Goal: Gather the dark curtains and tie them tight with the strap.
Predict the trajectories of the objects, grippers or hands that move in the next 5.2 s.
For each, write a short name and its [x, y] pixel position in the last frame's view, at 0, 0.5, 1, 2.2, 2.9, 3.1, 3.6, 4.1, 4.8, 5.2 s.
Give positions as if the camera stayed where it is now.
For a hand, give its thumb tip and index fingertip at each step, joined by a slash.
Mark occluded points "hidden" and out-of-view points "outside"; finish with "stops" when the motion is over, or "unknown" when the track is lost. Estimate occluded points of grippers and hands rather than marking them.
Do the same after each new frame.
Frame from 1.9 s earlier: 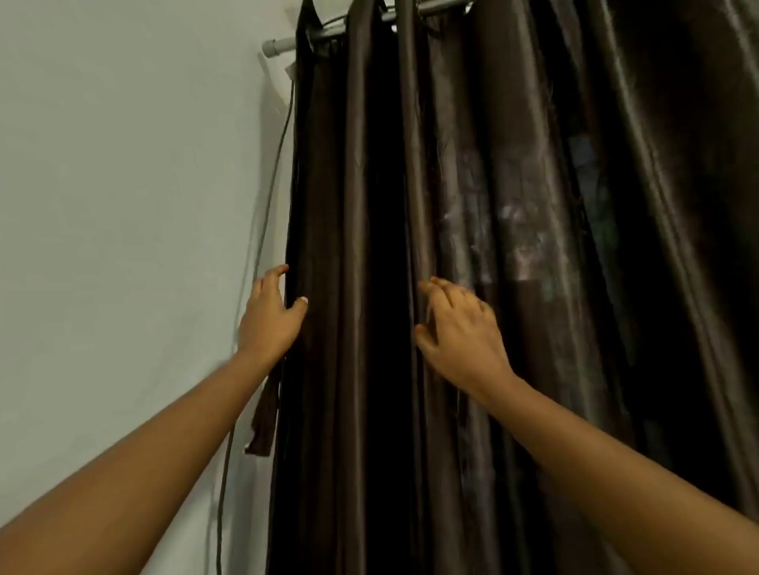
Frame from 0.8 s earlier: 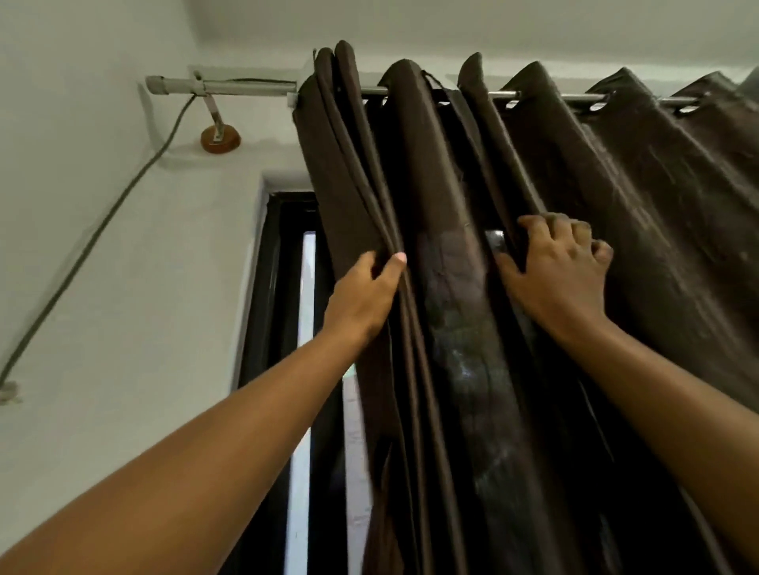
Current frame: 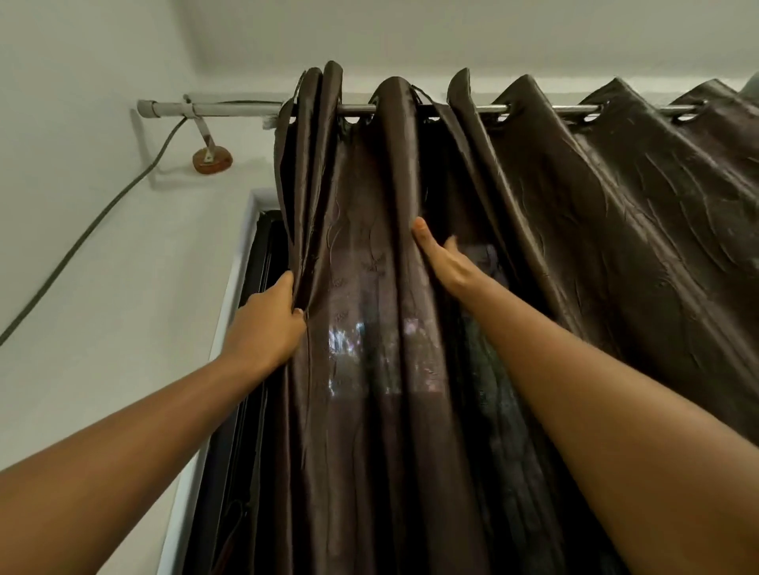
dark brown curtain: [379, 326] [253, 315] [264, 320] [403, 397] outside outside [355, 545] [366, 525] outside outside
brown fabric tie strap: [235, 539] [235, 539] [235, 539] [235, 539] [235, 539] [235, 539] [235, 539] [235, 539] outside outside
left hand: [298, 305]/[298, 287] [192, 289]/[204, 267] [213, 238]/[214, 235] [362, 393]/[377, 376] outside outside [271, 423]/[249, 383] [261, 418]/[259, 393] [297, 505]/[297, 496] outside
right hand: [410, 229]/[452, 238] [232, 228]/[227, 220] [333, 292]/[342, 280] [422, 388]/[415, 286] outside outside [283, 488]/[296, 438] [367, 417]/[359, 379] outside outside

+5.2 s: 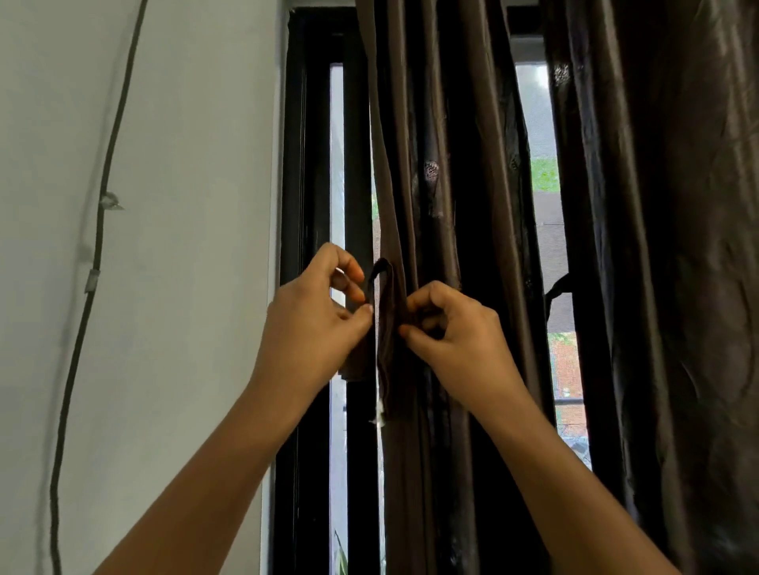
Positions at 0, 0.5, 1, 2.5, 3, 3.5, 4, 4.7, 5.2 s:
dark brown curtain: [463, 296] [453, 308] [440, 313] [466, 327] [474, 326] [536, 309] [481, 317] [497, 323] [478, 327]
brown fabric tie strap: [377, 332] [391, 319] [388, 279] stops
left hand: [378, 300]/[363, 279] [398, 325]/[398, 328] [390, 317]/[377, 314] [426, 323]/[413, 311] [440, 332]/[432, 317] [534, 331]/[509, 324] [458, 329]/[444, 318] [471, 336]/[482, 329] [454, 324]/[445, 322]
right hand: [399, 326]/[398, 314] [427, 360]/[425, 333] [419, 339]/[425, 323] [431, 371]/[416, 344] [491, 373]/[490, 337] [524, 370]/[504, 331] [519, 350]/[516, 325] [492, 368]/[472, 328] [505, 367]/[480, 350]

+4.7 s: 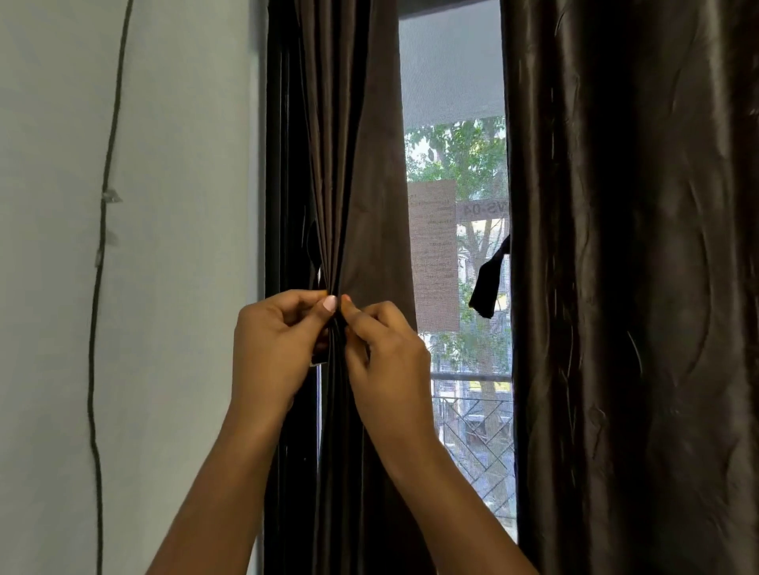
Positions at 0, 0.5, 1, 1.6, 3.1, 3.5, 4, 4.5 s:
dark brown curtain: [359, 285] [355, 289] [331, 288] [329, 275] [283, 274] [288, 278] [291, 284] [290, 290]
left hand: [333, 297]/[337, 290] [324, 286]/[320, 285] [278, 287]/[272, 285] [311, 291]/[309, 275] [282, 284]/[272, 275] [284, 287]/[287, 287] [286, 296]/[293, 291] [255, 290]/[252, 284]
right hand: [347, 326]/[336, 290] [369, 326]/[362, 311] [381, 310]/[386, 310] [315, 307]/[320, 279] [291, 293]/[291, 307] [293, 315]/[287, 295] [279, 336]/[277, 309] [318, 305]/[329, 307]

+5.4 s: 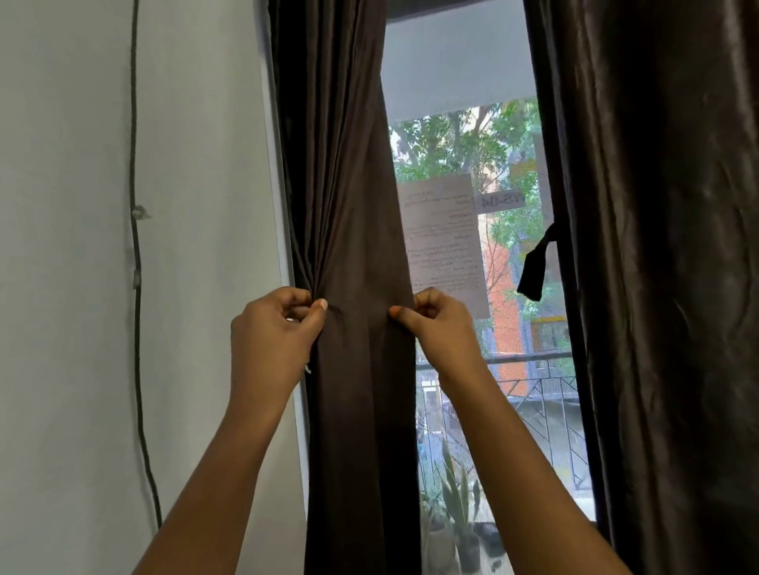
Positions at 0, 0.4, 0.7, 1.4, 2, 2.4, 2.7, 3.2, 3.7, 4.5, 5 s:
dark brown curtain: [358, 290] [382, 285] [387, 291] [390, 289] [357, 290] [367, 288] [376, 282] [383, 271] [379, 264] [365, 251] [365, 249]
brown fabric tie strap: [354, 252] [354, 252] [354, 252] [354, 252] [354, 252] [354, 252] [354, 252] [354, 252] [357, 281] [340, 300] hidden
left hand: [323, 293]/[312, 286] [376, 289]/[366, 280] [387, 299]/[381, 304] [385, 303]/[384, 313] [327, 302]/[318, 311] [371, 302]/[366, 305] [377, 305]/[371, 303] [387, 307]/[386, 305] [351, 244]/[351, 223] [394, 202]/[361, 223] [366, 206]/[351, 206]
right hand: [392, 305]/[404, 313] [393, 308]/[399, 305] [406, 316]/[397, 310] [384, 348]/[371, 322] [403, 301]/[403, 303] [382, 308]/[380, 282] [390, 306]/[382, 288] [361, 247]/[383, 248] [379, 255]/[383, 250] [363, 251]/[359, 229] [434, 229]/[419, 203]

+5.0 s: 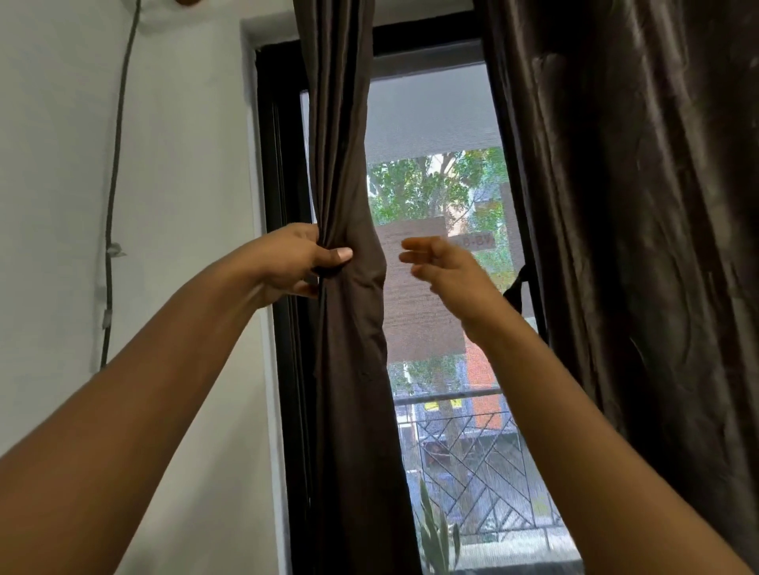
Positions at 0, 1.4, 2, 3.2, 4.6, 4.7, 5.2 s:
dark brown curtain: [351, 290] [343, 288] [348, 308] [359, 286] [351, 284] stops
brown fabric tie strap: hidden [293, 322] [378, 288] [370, 231] [368, 229] [368, 227] [352, 234]
left hand: [352, 250]/[339, 250] [300, 231]/[306, 224] [350, 299]/[361, 295] [368, 233]/[379, 221] [398, 239]/[398, 227] [385, 228]/[393, 213] [356, 218]/[374, 205]
right hand: [415, 270]/[400, 247] [371, 269]/[367, 266] [383, 284]/[373, 287] [396, 249]/[388, 245] [372, 224]/[379, 220] [381, 220]/[385, 215] [371, 223]/[370, 226]

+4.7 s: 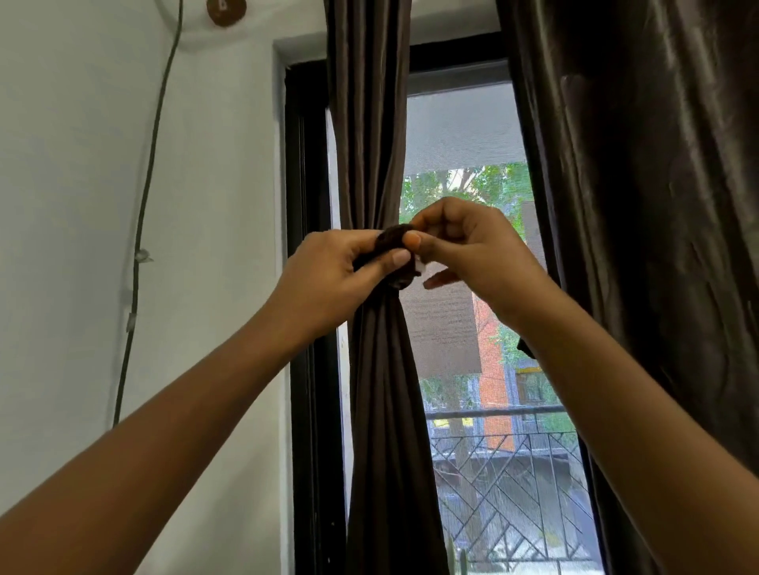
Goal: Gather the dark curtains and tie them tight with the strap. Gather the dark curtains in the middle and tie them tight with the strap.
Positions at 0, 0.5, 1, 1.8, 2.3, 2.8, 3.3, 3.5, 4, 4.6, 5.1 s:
dark brown curtain: [377, 302] [374, 305] [369, 295] [367, 300] [367, 296] [386, 303] [384, 306] [383, 306] [394, 46] stops
brown fabric tie strap: [395, 249] [378, 254] [360, 237] [370, 273] [373, 252] [388, 283] [385, 287] [385, 286] [409, 302] hidden hidden
dark brown curtain: [656, 273] [656, 273] [656, 273] [656, 273] [656, 273] [656, 273] [656, 273] [656, 273] [656, 273] outside outside
left hand: [410, 249]/[418, 233] [380, 237]/[399, 225] [357, 207]/[367, 235] [359, 276]/[353, 273] [360, 264]/[345, 260] [370, 293]/[369, 280] [364, 304]/[357, 317] [360, 302]/[350, 325] [391, 275]/[374, 305] [579, 94]/[540, 44] outside
right hand: [405, 240]/[410, 235] [395, 242]/[394, 245] [393, 251]/[392, 252] [390, 274]/[386, 255] [384, 258]/[408, 238] [395, 260]/[390, 261] [419, 243]/[417, 248] [414, 243]/[417, 244] [451, 247]/[452, 244] outside outside

